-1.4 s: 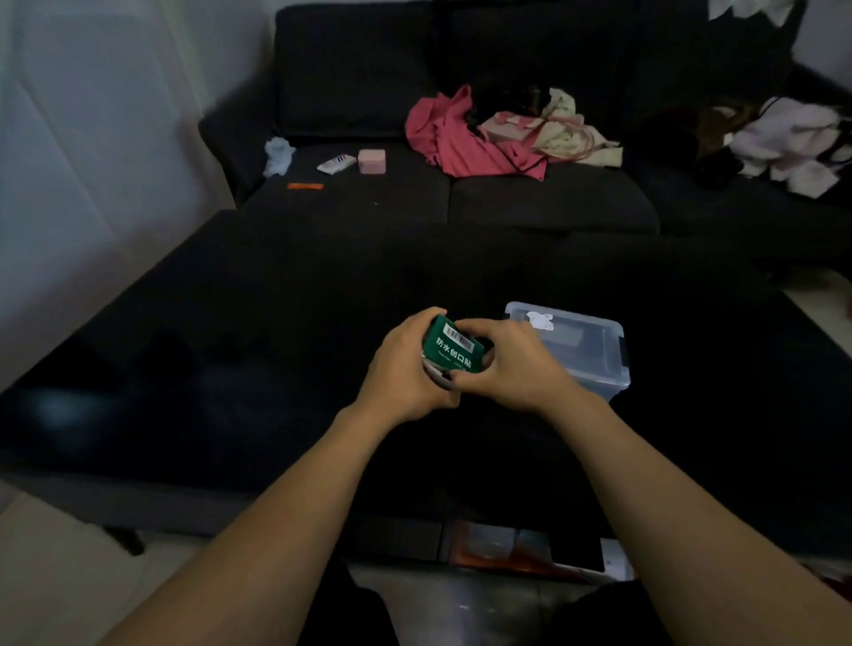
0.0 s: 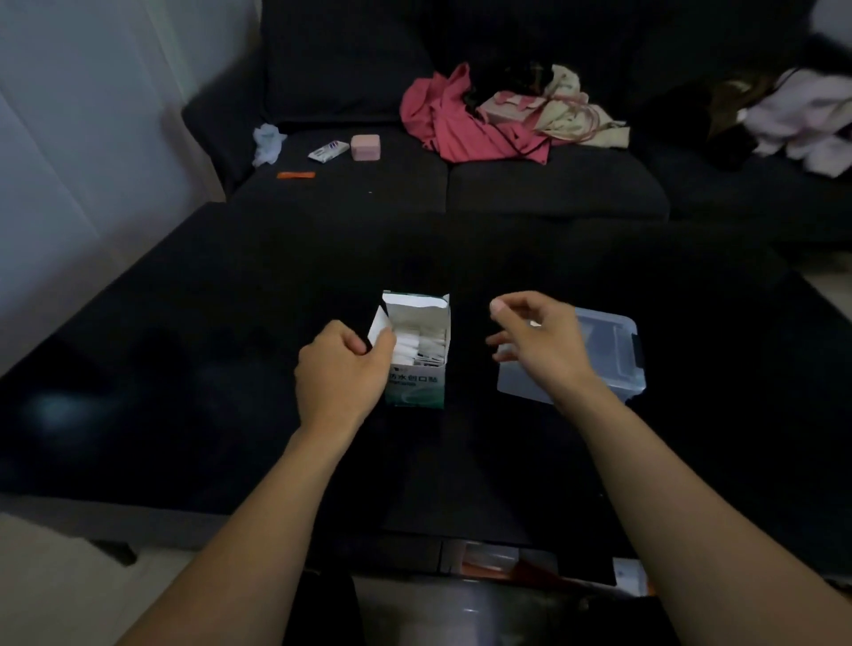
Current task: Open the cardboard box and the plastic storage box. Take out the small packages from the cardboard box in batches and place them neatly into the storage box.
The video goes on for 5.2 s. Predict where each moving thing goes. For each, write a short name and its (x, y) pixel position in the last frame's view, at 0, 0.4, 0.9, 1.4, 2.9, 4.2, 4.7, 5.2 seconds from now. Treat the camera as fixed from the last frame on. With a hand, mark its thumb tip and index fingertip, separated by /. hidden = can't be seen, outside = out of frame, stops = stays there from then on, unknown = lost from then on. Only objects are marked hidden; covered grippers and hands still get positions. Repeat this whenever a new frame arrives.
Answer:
clear plastic storage box: (570, 365) (562, 368) (550, 377) (548, 384) (555, 381) stops
clear plastic lid with white sticker: (578, 346) (562, 342) (550, 355) (553, 343) (682, 388) stops
bunch of white bandage packets: hidden hidden hidden hidden hidden (408, 329) (417, 320) (416, 295)
left hand: (381, 329)/(367, 355) (535, 358)/(515, 350) (486, 335)/(478, 371) (468, 356)/(476, 374) (399, 352)/(384, 339) (423, 347)/(405, 310) (421, 322)/(419, 316) (404, 289)/(417, 292)
right hand: (495, 304)/(492, 305) (634, 345)/(641, 384) (635, 340)/(626, 351) (553, 384)/(567, 308) (422, 351)/(421, 350) (428, 315)/(429, 311) (440, 306)/(437, 298) (492, 278)/(488, 267)

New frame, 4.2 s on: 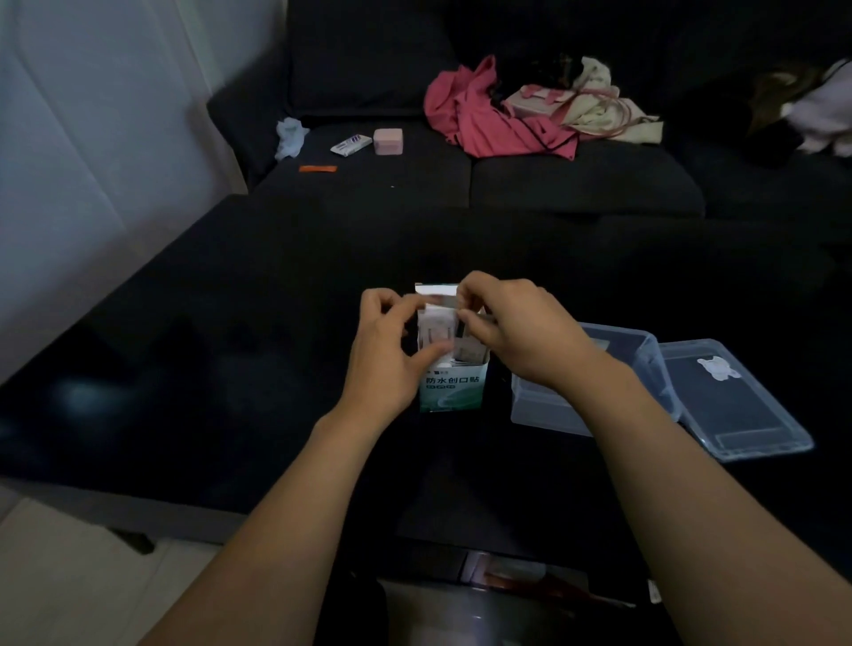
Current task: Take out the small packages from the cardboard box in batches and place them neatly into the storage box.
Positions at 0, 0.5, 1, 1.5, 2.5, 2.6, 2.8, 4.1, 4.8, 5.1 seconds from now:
bunch of white bandage packets: (438, 326) (449, 316) (452, 290) (541, 355) (555, 323) (559, 326) (562, 326) (536, 383) (537, 403) (537, 403)
left hand: (452, 346)/(434, 305) (451, 319)/(449, 313) (437, 283)/(449, 286) (532, 337)/(551, 334) (570, 348)/(532, 297) (569, 358)/(528, 291) (572, 368)/(528, 287) (521, 396)/(527, 346) (421, 333)/(407, 318) (431, 349)/(416, 340)
right hand: (459, 312)/(461, 307) (472, 302)/(471, 293) (531, 273)/(527, 261) (560, 325)/(548, 315) (563, 311)/(554, 307) (549, 341)/(536, 326) (547, 337)/(534, 325) (528, 388)/(525, 370) (442, 338)/(431, 331) (448, 336)/(447, 327)

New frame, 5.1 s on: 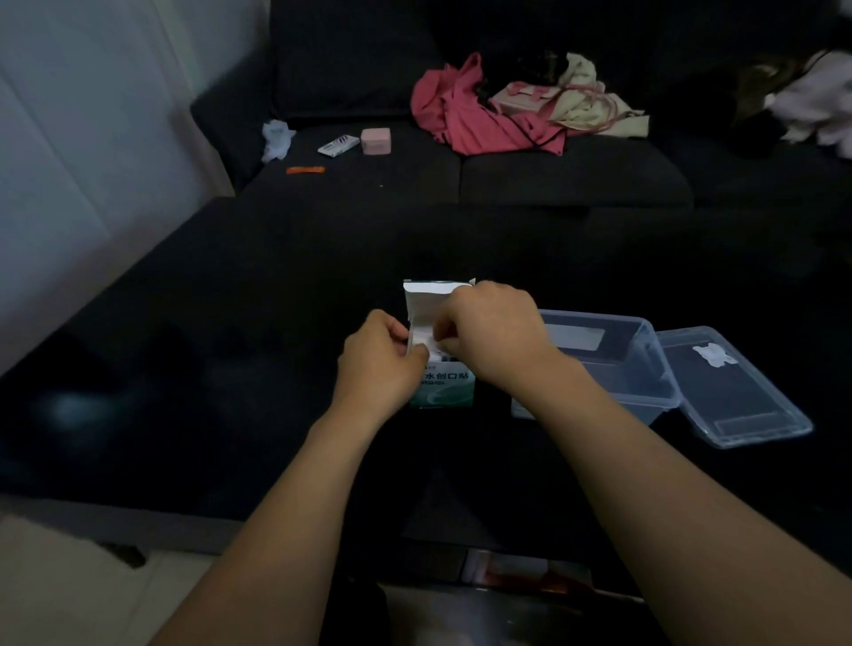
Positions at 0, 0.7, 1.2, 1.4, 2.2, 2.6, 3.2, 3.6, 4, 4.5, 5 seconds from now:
bunch of white bandage packets: hidden hidden hidden (433, 341) (449, 305) (463, 293) (528, 307) (559, 287) (553, 281) (522, 300) (549, 301)
left hand: (424, 343)/(408, 335) (429, 346)/(412, 337) (426, 344)/(410, 339) (410, 326)/(406, 332) (442, 307)/(427, 284) (437, 283)/(449, 288) (478, 277)/(542, 304) (537, 309)/(556, 302) (518, 310)/(524, 297) (495, 276)/(525, 291) (562, 329)/(565, 300)
right hand: (440, 329)/(439, 320) (446, 337)/(444, 327) (445, 340)/(450, 320) (441, 336)/(445, 328) (472, 282)/(470, 286) (508, 278)/(501, 271) (572, 284)/(562, 285) (602, 289)/(594, 290) (605, 285)/(595, 284) (538, 327)/(535, 332) (539, 294)/(532, 253)

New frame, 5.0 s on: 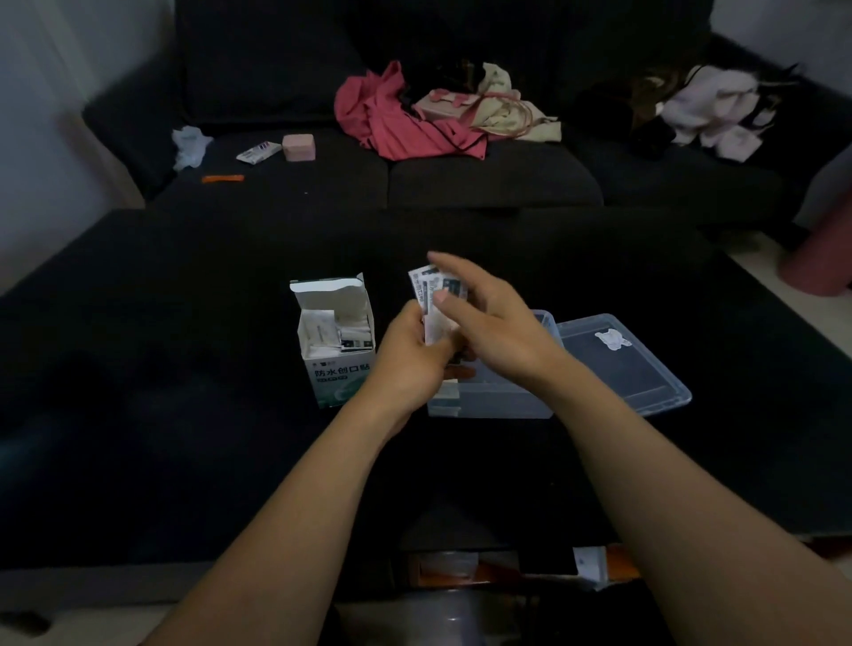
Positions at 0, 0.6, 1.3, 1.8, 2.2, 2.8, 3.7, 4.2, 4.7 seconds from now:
bunch of white bandage packets: (439, 301) (440, 311) (443, 370) (441, 370) (440, 380) stops
bunch of white bandage packets: hidden hidden hidden hidden hidden hidden (338, 327) (348, 302) (399, 325)
left hand: (462, 327)/(464, 299) (461, 337)/(443, 300) (430, 361)/(425, 340) (434, 361)/(424, 337) (284, 317)/(281, 308) (320, 342)/(305, 330) (313, 339)/(303, 331) (344, 289)/(334, 272) (387, 316)/(400, 303)
right hand: (435, 295)/(428, 255) (442, 314)/(436, 321) (443, 375)/(460, 358) (432, 374)/(444, 345) (352, 317)/(351, 299) (331, 346)/(330, 342) (337, 300)/(345, 301) (367, 258)/(372, 265) (419, 322)/(414, 302)

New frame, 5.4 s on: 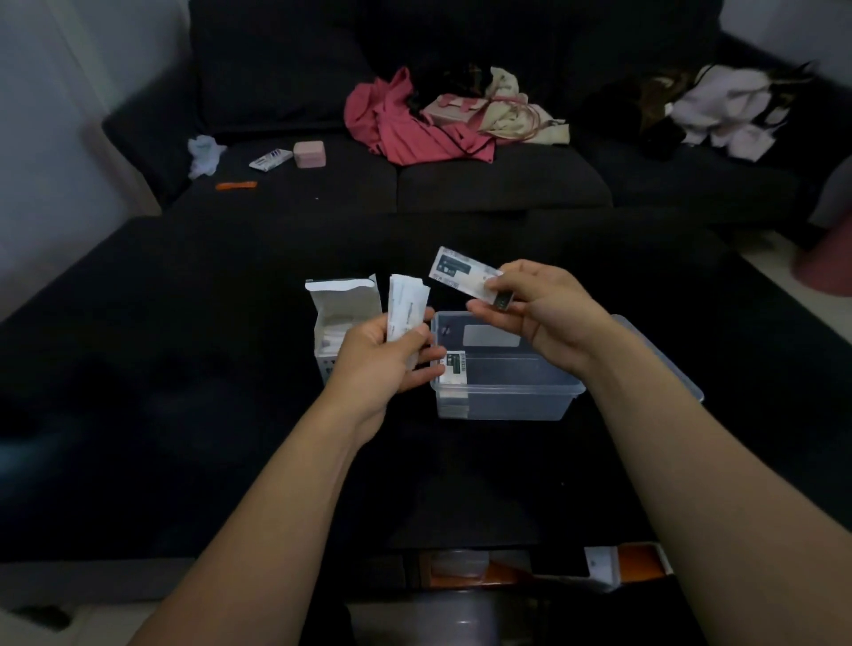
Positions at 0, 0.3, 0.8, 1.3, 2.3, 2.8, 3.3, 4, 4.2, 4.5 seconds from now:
green and white cardboard box: (343, 337) (343, 337) (343, 337) (343, 337) (343, 337) (343, 337) (343, 337) (343, 337) (333, 359) (327, 360)
bunch of white bandage packets: (429, 298) (410, 317) (424, 305) (470, 323) (501, 348) (477, 374) (478, 373) hidden hidden hidden
left hand: (425, 323)/(435, 312) (422, 312)/(443, 305) (432, 309)/(448, 312) (478, 364)/(466, 328) (455, 366)/(448, 339) (460, 383)/(448, 349) (458, 384)/(446, 347) (331, 341)/(302, 329) (332, 350)/(316, 342) (331, 347)/(319, 341)
right hand: (484, 280)/(482, 281) (446, 308)/(456, 310) (432, 326)/(439, 323) (471, 315)/(455, 299) (505, 350)/(484, 327) (481, 378)/(473, 355) (492, 377)/(480, 350) (359, 335)/(351, 321) (354, 345)/(346, 340) (349, 346)/(348, 344)

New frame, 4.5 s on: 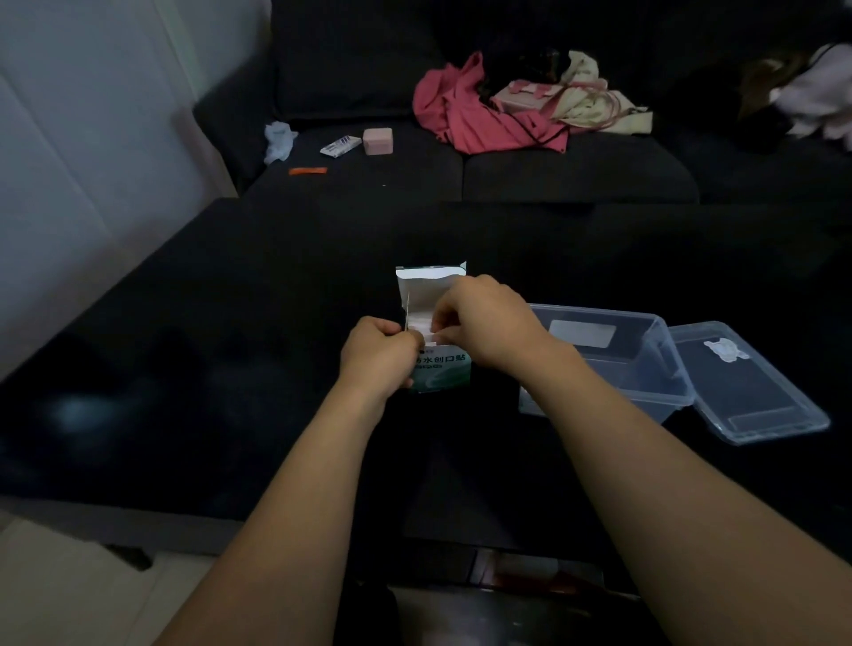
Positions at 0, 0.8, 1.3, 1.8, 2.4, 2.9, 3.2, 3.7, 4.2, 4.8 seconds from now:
green and white cardboard box: (437, 346) (445, 343) (483, 336) stops
bunch of white bandage packets: hidden (448, 315) (455, 300) (466, 279) (495, 280) (538, 304) (560, 310) (575, 327) (584, 331) (549, 309)
left hand: (415, 334)/(402, 326) (424, 327)/(396, 308) (454, 304)/(437, 280) (452, 280)/(453, 288) (481, 295)/(496, 283) (527, 298)/(539, 268) (583, 314)/(591, 272) (609, 348)/(609, 322) (594, 350)/(595, 333) (574, 329)/(553, 293)
right hand: (433, 333)/(433, 332) (463, 287)/(448, 291) (472, 263)/(463, 270) (508, 247)/(498, 237) (570, 245)/(567, 236) (567, 299)/(561, 275) (574, 287)/(563, 271) (568, 287)/(553, 286) (574, 292)/(550, 289) (552, 307)/(551, 302)

